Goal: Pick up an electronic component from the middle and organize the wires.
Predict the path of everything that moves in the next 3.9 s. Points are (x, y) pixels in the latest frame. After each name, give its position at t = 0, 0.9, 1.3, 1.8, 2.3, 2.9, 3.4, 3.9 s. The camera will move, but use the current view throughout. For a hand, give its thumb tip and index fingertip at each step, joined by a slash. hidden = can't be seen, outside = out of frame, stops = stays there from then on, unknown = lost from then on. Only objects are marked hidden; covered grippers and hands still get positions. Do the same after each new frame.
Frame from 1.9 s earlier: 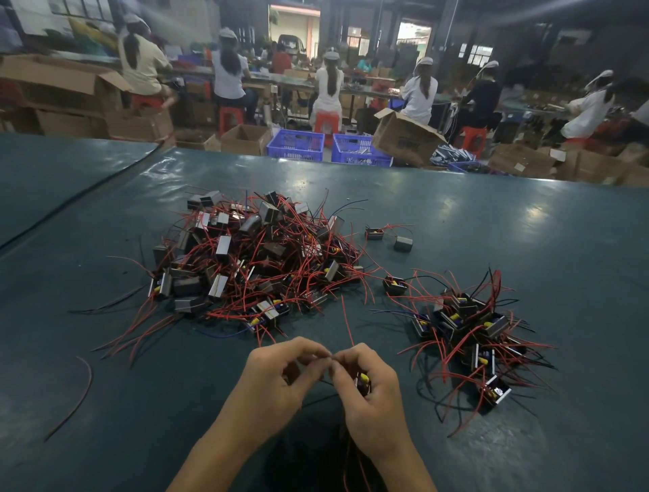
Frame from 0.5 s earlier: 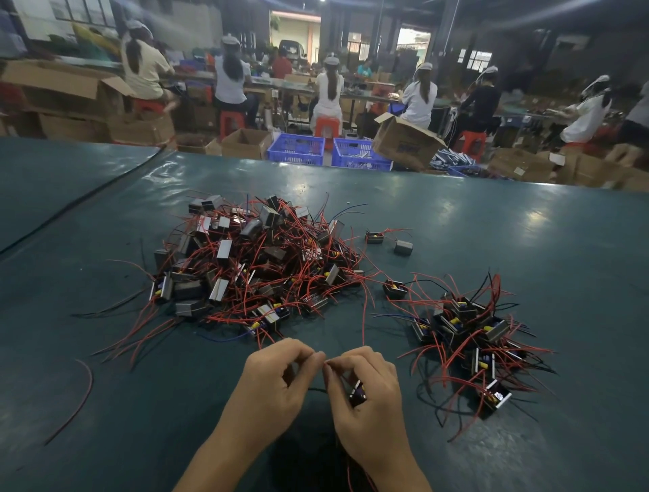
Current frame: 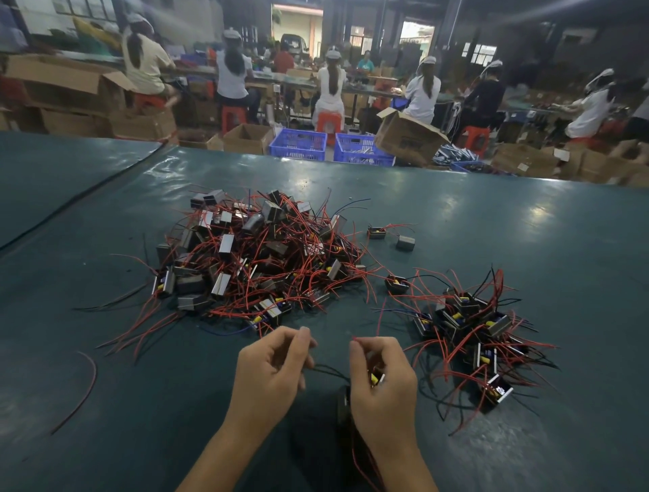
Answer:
black electronic component pair with red and black wires: (363, 392) (355, 388) (349, 394) (351, 399) (346, 402) (340, 401) (334, 403) (344, 416)
left hand: (310, 330)/(318, 351) (327, 352)/(335, 358) (317, 349)/(336, 358) (325, 354)/(331, 348) (327, 351)/(332, 343) (310, 337)/(315, 330) (330, 353)/(329, 354) (330, 355)/(330, 351)
right hand: (353, 341)/(351, 349) (392, 333)/(384, 338) (354, 352)/(348, 348) (342, 362)/(340, 348) (337, 366)/(333, 353) (335, 363)/(325, 339) (342, 353)/(336, 352) (337, 357)/(329, 353)

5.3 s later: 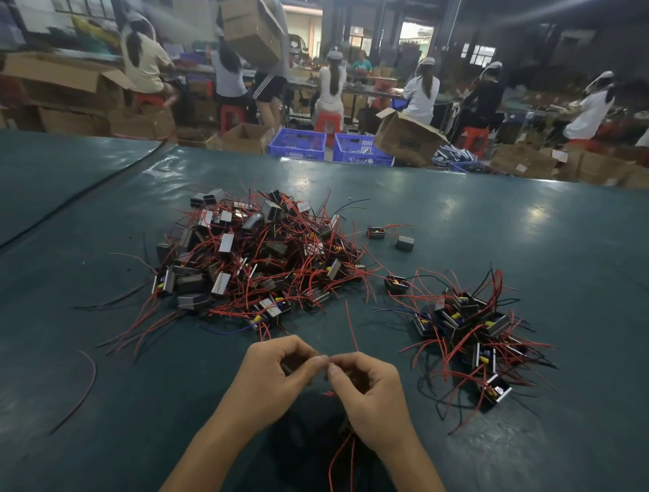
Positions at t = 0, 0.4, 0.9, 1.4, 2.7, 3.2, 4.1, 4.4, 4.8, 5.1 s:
black electronic component pair with red and black wires: (347, 418) (356, 388) (357, 412) (359, 386) (367, 384) (372, 382) (372, 385) (369, 417) (368, 419) (367, 392)
left hand: (325, 360)/(323, 367) (316, 347)/(312, 383) (340, 365)/(341, 356) (319, 350)/(320, 379) (326, 352)/(325, 378) (330, 341)/(328, 376) (331, 355)/(325, 374) (345, 364)/(342, 352) (340, 366)/(334, 368) (332, 359)/(319, 375)
right hand: (328, 366)/(321, 368) (326, 363)/(324, 370) (338, 360)/(331, 373) (327, 365)/(324, 369) (334, 359)/(333, 366) (339, 356)/(339, 367) (338, 359)/(338, 370) (348, 358)/(341, 366) (341, 364)/(339, 379) (333, 363)/(334, 376)

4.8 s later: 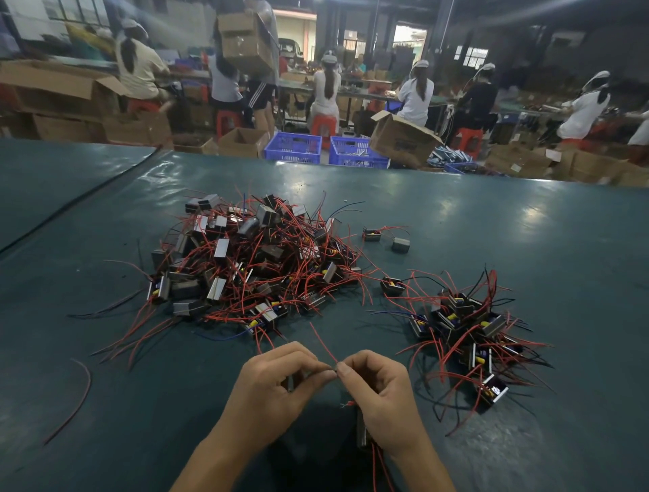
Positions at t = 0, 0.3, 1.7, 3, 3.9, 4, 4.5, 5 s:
black electronic component pair with red and black wires: (363, 422) (362, 395) (365, 405) (359, 402) (360, 394) stops
left hand: (335, 369)/(329, 372) (327, 362)/(314, 379) (264, 329)/(268, 330) (316, 352)/(318, 366) (322, 359)/(321, 357) (324, 361)/(324, 358) (322, 359)/(323, 355) (310, 355)/(312, 349)
right hand: (337, 367)/(334, 382) (328, 367)/(329, 380) (348, 352)/(344, 358) (335, 361)/(331, 357) (335, 366)/(328, 360) (335, 366)/(328, 364) (330, 369)/(329, 369) (322, 372)/(321, 368)

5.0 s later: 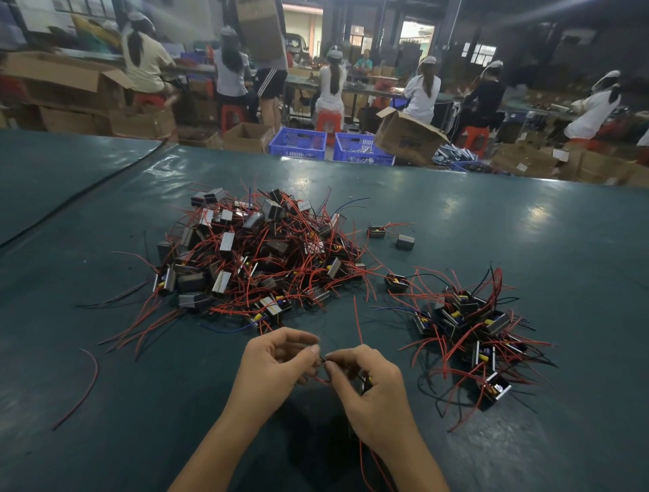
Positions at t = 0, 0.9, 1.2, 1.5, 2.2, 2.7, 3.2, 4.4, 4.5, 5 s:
left hand: (315, 349)/(317, 344) (331, 357)/(336, 362) (333, 365)/(336, 364) (334, 364)/(331, 360) (324, 352)/(323, 375) (333, 361)/(337, 355) (316, 356)/(316, 377) (331, 353)/(326, 357) (333, 358)/(332, 352) (335, 367)/(335, 364)
right hand: (326, 366)/(325, 362) (333, 361)/(329, 362) (336, 361)/(332, 364) (336, 362)/(332, 366) (324, 363)/(323, 370) (336, 357)/(331, 365) (326, 365)/(323, 369) (332, 359)/(330, 367) (334, 357)/(331, 366) (336, 356)/(333, 364)

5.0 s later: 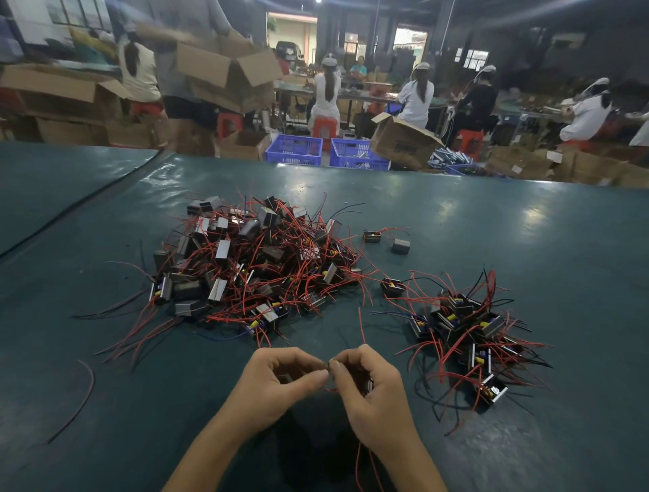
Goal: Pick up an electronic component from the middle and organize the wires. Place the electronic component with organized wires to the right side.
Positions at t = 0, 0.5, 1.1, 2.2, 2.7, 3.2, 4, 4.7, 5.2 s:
black electronic component pair with red and black wires: (366, 387) (366, 388) (365, 387) (442, 329) (462, 323) stops
black electronic component with red, black and blue wires: (257, 324) (257, 324) (257, 324) (257, 324) (257, 324) (261, 323) (258, 326) (248, 324) (232, 319)
black electronic component with red and black wires: (280, 310) (280, 310) (280, 310) (280, 310) (280, 310) (280, 310) (305, 315) (280, 327) (285, 333)
left hand: (330, 372)/(330, 370) (329, 375)/(327, 365) (328, 358)/(325, 356) (304, 340)/(317, 352) (278, 332)/(292, 330) (278, 352)/(266, 317) (256, 323)/(253, 304) (237, 312)/(240, 306) (222, 310)/(224, 307)
right hand: (331, 362)/(328, 370) (328, 368)/(326, 376) (331, 362)/(328, 372) (455, 275)/(457, 279) (491, 284)/(513, 273) (318, 319)/(323, 295) (309, 313)/(306, 307) (286, 330)/(282, 320) (287, 339)/(288, 334)

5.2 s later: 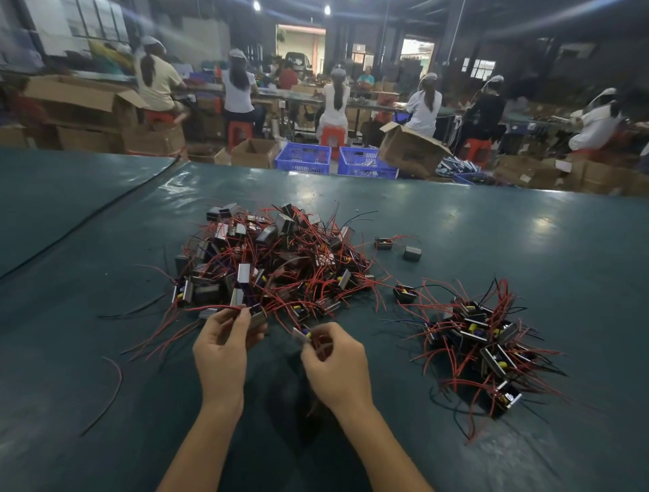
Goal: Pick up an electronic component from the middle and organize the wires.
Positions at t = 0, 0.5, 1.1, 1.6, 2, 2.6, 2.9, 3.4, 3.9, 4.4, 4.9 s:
black electronic component with red, black and blue wires: (255, 322) (287, 347) (312, 352) (296, 395) (296, 393) (296, 391) (296, 390) (362, 392) (357, 397) (357, 402) (353, 403)
black electronic component with red and black wires: (304, 336) (389, 339) (381, 357) (384, 382) (377, 397) (394, 382) (394, 392) (384, 408) (383, 409) (375, 411) (370, 412)
left hand: (244, 313)/(246, 310) (282, 328)/(281, 345) (297, 323)/(317, 328) (307, 329)/(303, 315) (325, 353)/(331, 342) (286, 327)/(277, 321) (289, 330)/(290, 305) (337, 351)/(338, 346) (328, 344)/(337, 344) (332, 352)/(338, 340) (342, 351)/(338, 336)
right hand: (305, 343)/(306, 337) (386, 341)/(396, 343) (387, 354)/(374, 344) (379, 339)/(371, 361) (356, 361)/(347, 342) (389, 342)/(395, 321) (385, 343)/(385, 340) (374, 356)/(370, 341) (379, 342)/(373, 336) (345, 361)/(350, 339) (353, 354)/(345, 341)

